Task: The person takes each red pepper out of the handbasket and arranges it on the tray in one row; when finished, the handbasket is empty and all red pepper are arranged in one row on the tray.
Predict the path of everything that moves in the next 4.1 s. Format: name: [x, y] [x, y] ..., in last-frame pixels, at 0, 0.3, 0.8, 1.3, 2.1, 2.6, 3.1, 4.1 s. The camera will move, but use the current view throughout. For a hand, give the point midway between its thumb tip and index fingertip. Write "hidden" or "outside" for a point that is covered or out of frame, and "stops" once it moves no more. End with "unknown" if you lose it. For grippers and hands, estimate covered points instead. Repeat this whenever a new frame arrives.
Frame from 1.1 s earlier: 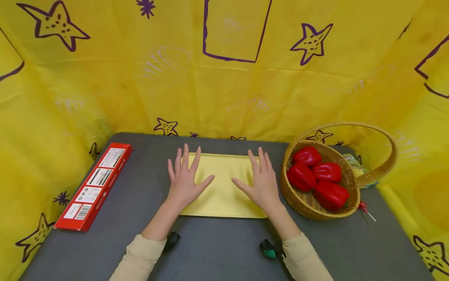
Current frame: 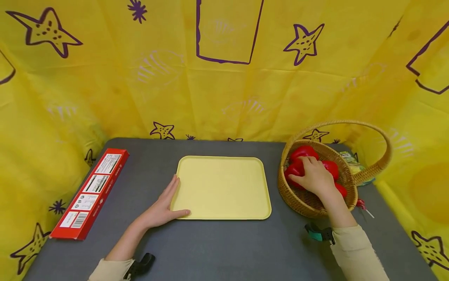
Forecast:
right hand: [293, 168] [295, 169] [291, 172] [291, 171] [294, 172] [302, 169] [305, 170] [292, 171]

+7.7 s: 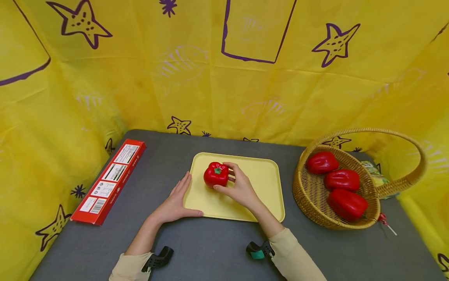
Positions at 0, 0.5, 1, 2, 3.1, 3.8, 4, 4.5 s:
red bell pepper: [216, 175] [208, 172] [203, 172] [200, 174] stops
right hand: [216, 176] [207, 173] [202, 173] [201, 174] [224, 174] [247, 175] [254, 176] [275, 179]

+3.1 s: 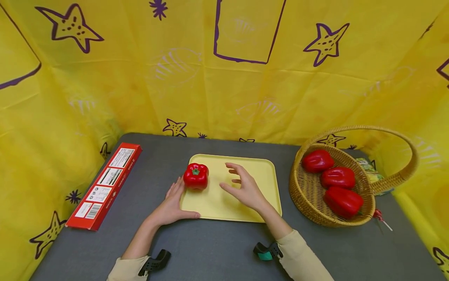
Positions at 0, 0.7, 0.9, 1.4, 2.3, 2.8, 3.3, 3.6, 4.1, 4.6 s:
right hand: [220, 175] [243, 176] [250, 176] [271, 179] [311, 186] [327, 191] [342, 195] [345, 198] [348, 202] [345, 198]

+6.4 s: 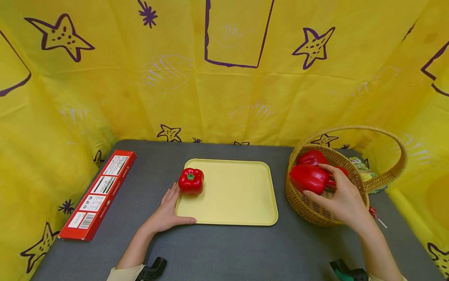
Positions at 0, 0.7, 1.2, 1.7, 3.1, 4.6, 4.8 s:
red bell pepper: [309, 179] [284, 179] [266, 182] [251, 186] [229, 187] [215, 181] [214, 181]
right hand: [312, 180] [286, 180] [268, 184] [251, 186] [224, 187] [207, 181] [206, 181]

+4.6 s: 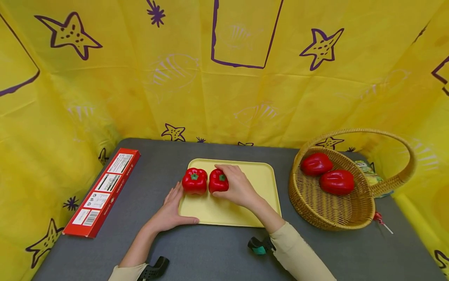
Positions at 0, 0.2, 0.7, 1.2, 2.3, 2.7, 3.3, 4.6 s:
right hand: [211, 181] [210, 181] [213, 181] [214, 182] [235, 180] [253, 182] [284, 183] [320, 162]

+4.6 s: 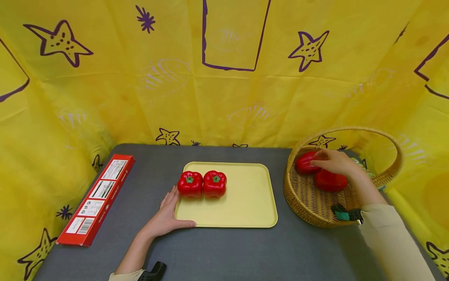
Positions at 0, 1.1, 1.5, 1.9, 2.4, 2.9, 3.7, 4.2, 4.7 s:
red bell pepper: [307, 163] [305, 163] [305, 163] [303, 163] [302, 165] [302, 168] [304, 169] [308, 171] [310, 173]
right hand: [313, 161] [314, 158] [309, 159] [306, 160] [303, 165] [299, 167] [302, 168] [306, 170] [308, 173]

